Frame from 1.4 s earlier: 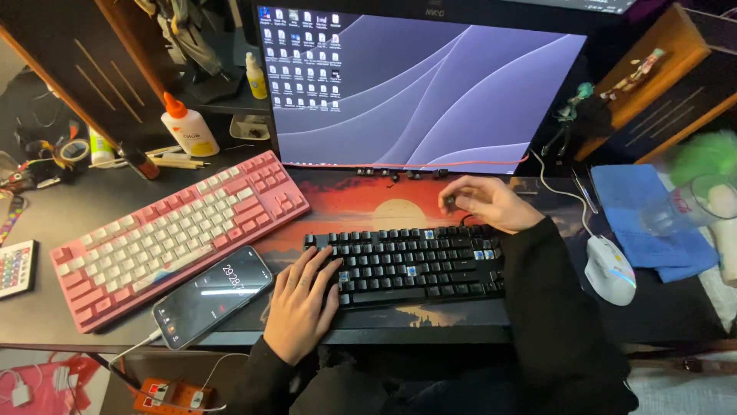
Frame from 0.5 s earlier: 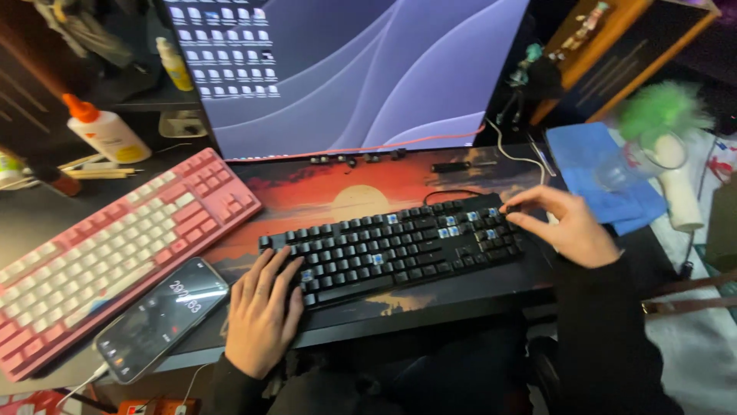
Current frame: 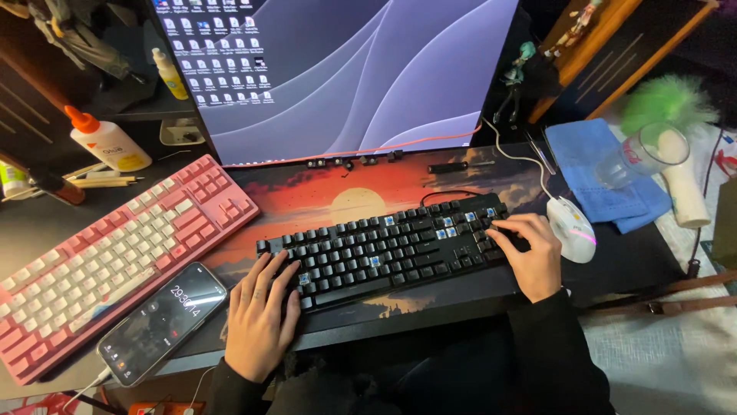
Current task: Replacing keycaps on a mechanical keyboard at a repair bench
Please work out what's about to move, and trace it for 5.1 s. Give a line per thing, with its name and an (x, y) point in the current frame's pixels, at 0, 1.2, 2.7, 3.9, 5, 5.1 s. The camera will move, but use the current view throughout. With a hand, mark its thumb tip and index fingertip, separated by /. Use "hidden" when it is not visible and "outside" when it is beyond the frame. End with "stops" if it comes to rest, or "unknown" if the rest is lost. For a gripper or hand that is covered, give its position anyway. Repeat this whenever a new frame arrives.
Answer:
black keycap: (391, 157) (391, 157) (381, 182) (454, 217) stops
right hand: (490, 232)/(494, 222) (491, 237)/(498, 242) (385, 190)/(393, 182) (456, 223)/(451, 216) stops

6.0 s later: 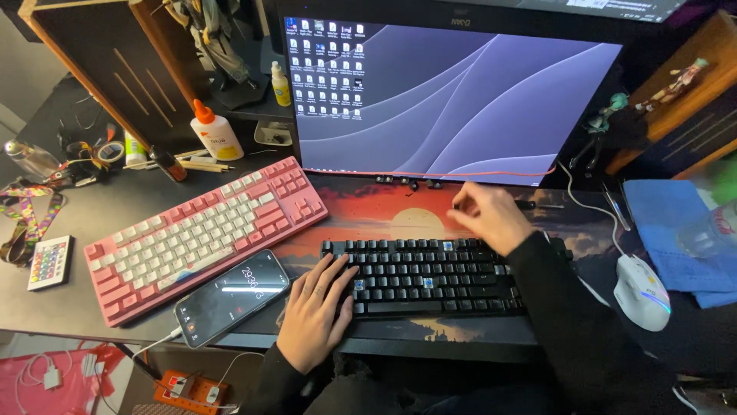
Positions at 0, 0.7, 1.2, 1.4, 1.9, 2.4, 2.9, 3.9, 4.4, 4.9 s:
black keycap: (457, 206) (449, 242) (446, 243) stops
black keycap: (431, 183) (431, 183) (431, 183) (431, 183) (431, 183) (431, 207) (439, 236) (517, 269) hidden hidden
right hand: (451, 216)/(458, 211) (456, 249)/(446, 235) (452, 247)/(443, 235) (446, 250)/(443, 244) (433, 192)/(427, 173) (434, 218)/(437, 205) (440, 246)/(441, 234) (516, 275)/(520, 272) (495, 261)/(504, 258) (440, 187)/(441, 179)

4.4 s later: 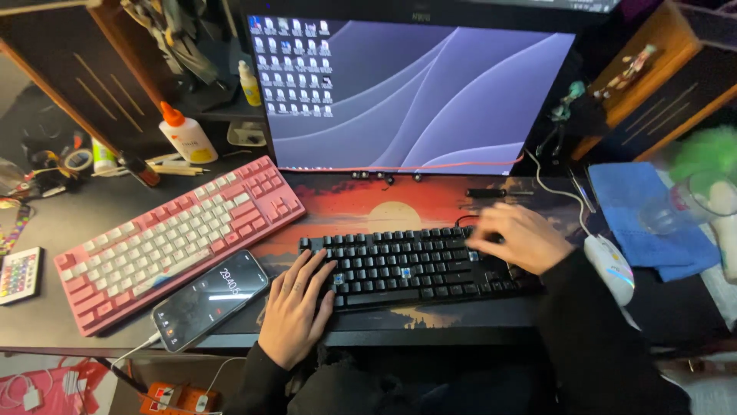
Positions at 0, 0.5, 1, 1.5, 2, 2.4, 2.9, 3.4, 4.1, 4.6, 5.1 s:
black keycap: (418, 178) (413, 175) (430, 218) (435, 231) (414, 265) (409, 267) (410, 276) (409, 269) stops
black keycap: (389, 180) (389, 180) (389, 180) (389, 180) (389, 180) (389, 180) (389, 180) (389, 180) (386, 205) (447, 195) (532, 226)
right hand: (470, 246)/(479, 244) (416, 179)/(417, 172) (435, 226)/(432, 211) (441, 234)/(432, 222) (415, 272)/(414, 257) (416, 269)/(407, 265) (412, 281)/(410, 272) (397, 204)/(402, 192) (393, 203)/(379, 202) (447, 207)/(451, 192) (533, 233)/(530, 226)

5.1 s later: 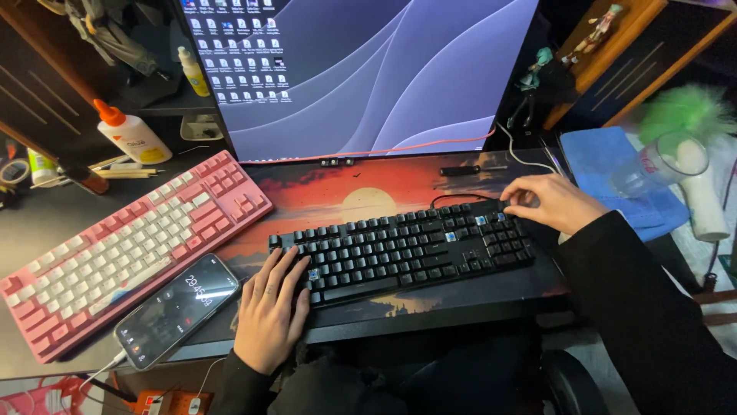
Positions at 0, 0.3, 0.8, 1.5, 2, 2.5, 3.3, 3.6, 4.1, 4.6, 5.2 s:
black keycap: (349, 161) (349, 161) (349, 161) (349, 161) (349, 161) (349, 161) hidden hidden hidden (347, 168) (364, 175)
right hand: (506, 211)/(504, 204) (506, 217)/(502, 209) (509, 218)/(502, 212) (507, 220)/(504, 212) (505, 215)/(504, 216) (503, 214)/(502, 196) (354, 164)/(344, 152) (347, 165)/(350, 153) (352, 163)/(346, 149) (349, 153)/(335, 169) (358, 189)/(348, 179)

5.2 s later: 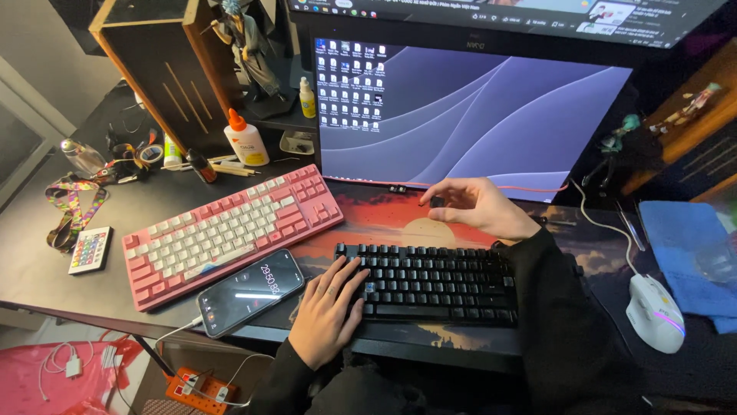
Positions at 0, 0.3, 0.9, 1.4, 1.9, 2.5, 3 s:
black keycap: (438, 202) (482, 217) (516, 278) (509, 280) (507, 281) (509, 284) hidden
right hand: (429, 214)/(421, 204) (479, 226)/(461, 210) (522, 289)/(511, 275) (514, 289)/(510, 279) (515, 290)/(513, 286) (512, 297)/(512, 284) (442, 236)/(447, 236)

